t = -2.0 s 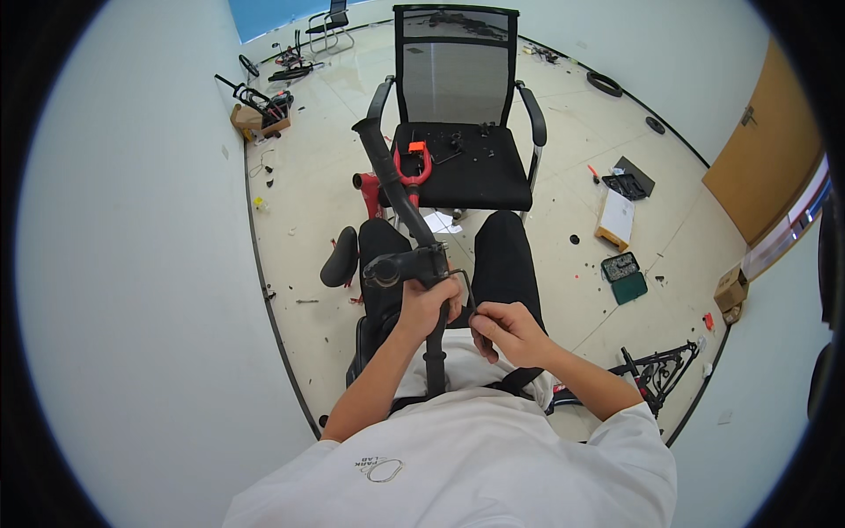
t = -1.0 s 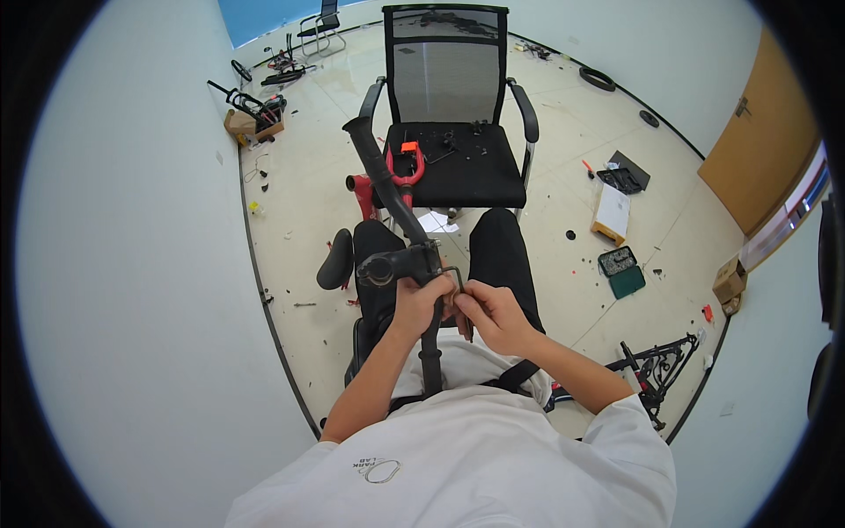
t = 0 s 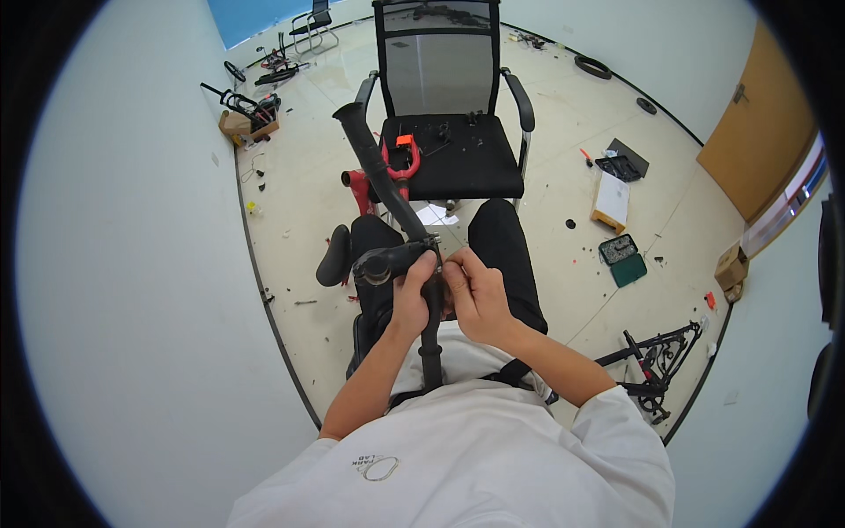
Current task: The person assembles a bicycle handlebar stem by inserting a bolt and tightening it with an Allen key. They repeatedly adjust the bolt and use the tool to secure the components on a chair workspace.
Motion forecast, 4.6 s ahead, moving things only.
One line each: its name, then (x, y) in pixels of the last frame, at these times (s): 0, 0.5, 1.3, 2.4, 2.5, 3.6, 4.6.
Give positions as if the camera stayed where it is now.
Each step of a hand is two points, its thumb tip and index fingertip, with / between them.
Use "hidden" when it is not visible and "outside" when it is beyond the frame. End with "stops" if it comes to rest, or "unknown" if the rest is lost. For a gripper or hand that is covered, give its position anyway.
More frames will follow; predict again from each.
black bicycle handlebar with stem: (422, 249) (399, 239) (431, 243) (460, 251) (462, 254) (434, 252) (436, 249)
black L-shaped Allen key: (449, 264) (437, 224) (455, 239) (497, 202) (499, 202) (463, 205) (486, 268)
left hand: (427, 253)/(443, 262) (392, 241)/(417, 262) (436, 250)/(449, 276) (476, 270)/(479, 273) (480, 273)/(482, 274) (449, 264)/(455, 272) (452, 261)/(454, 287)
right hand: (449, 265)/(450, 276) (456, 225)/(454, 233) (457, 236)/(459, 243) (493, 149)/(491, 137) (489, 158)/(488, 148) (509, 201)/(468, 173) (498, 331)/(453, 300)

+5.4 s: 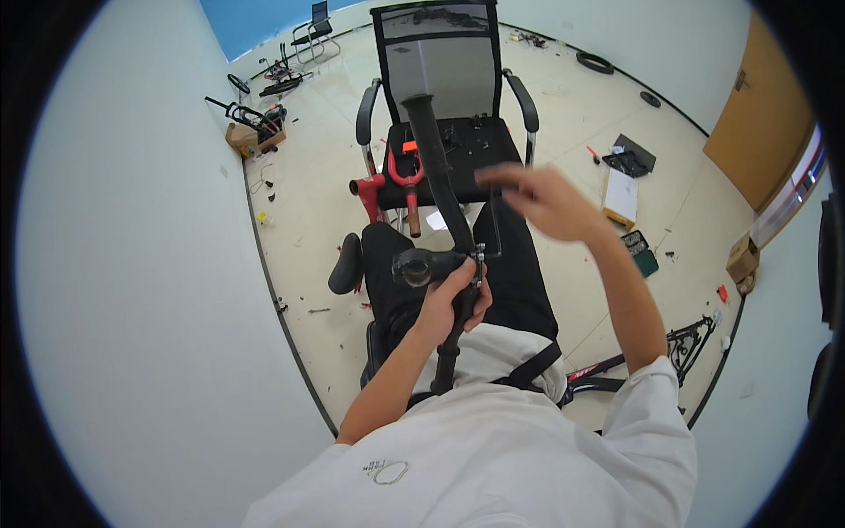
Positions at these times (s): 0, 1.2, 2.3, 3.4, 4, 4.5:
black bicycle handlebar with stem: (466, 260) (455, 252) (467, 254) (457, 254) (472, 264) (444, 258)
black L-shaped Allen key: (496, 224) (491, 249) (509, 223) (494, 235) (499, 258) (475, 266)
left hand: (463, 259)/(482, 279) (456, 264)/(474, 281) (475, 266)/(480, 289) (464, 261)/(472, 284) (478, 281)/(487, 291) (444, 268)/(464, 277)
right hand: (508, 209)/(478, 185) (509, 262)/(465, 235) (535, 238)/(495, 184) (497, 212)/(470, 159) (463, 243)/(454, 239) (476, 275)/(468, 279)

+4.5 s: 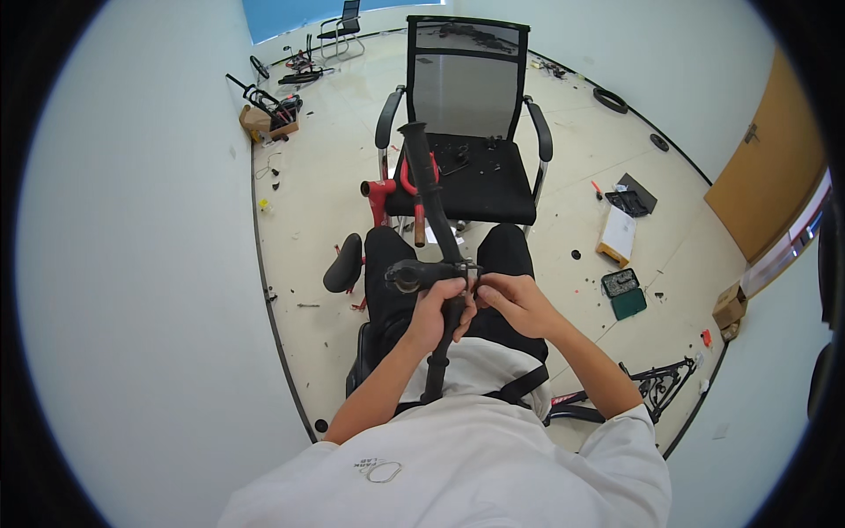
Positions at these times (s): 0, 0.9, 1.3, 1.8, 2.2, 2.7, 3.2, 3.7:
black bicycle handlebar with stem: (454, 269) (463, 270) (468, 283) (464, 282) (479, 294) (471, 289) (444, 277) (452, 266)
black L-shaped Allen key: (482, 281) (497, 310) (503, 330) (507, 277) (504, 297) (496, 291) (486, 318) (488, 299)
left hand: (454, 279)/(471, 290) (466, 280)/(477, 299) (471, 299)/(484, 303) (472, 296)/(482, 308) (485, 316)/(494, 318) (470, 310)/(482, 311) (451, 292)/(465, 289) (454, 273)/(470, 287)
right hand: (483, 290)/(472, 293) (502, 333)/(508, 325) (493, 371)/(513, 349) (509, 274)/(520, 267) (485, 249)/(484, 269) (489, 267)/(476, 295) (487, 345)/(498, 397) (465, 332)/(490, 324)

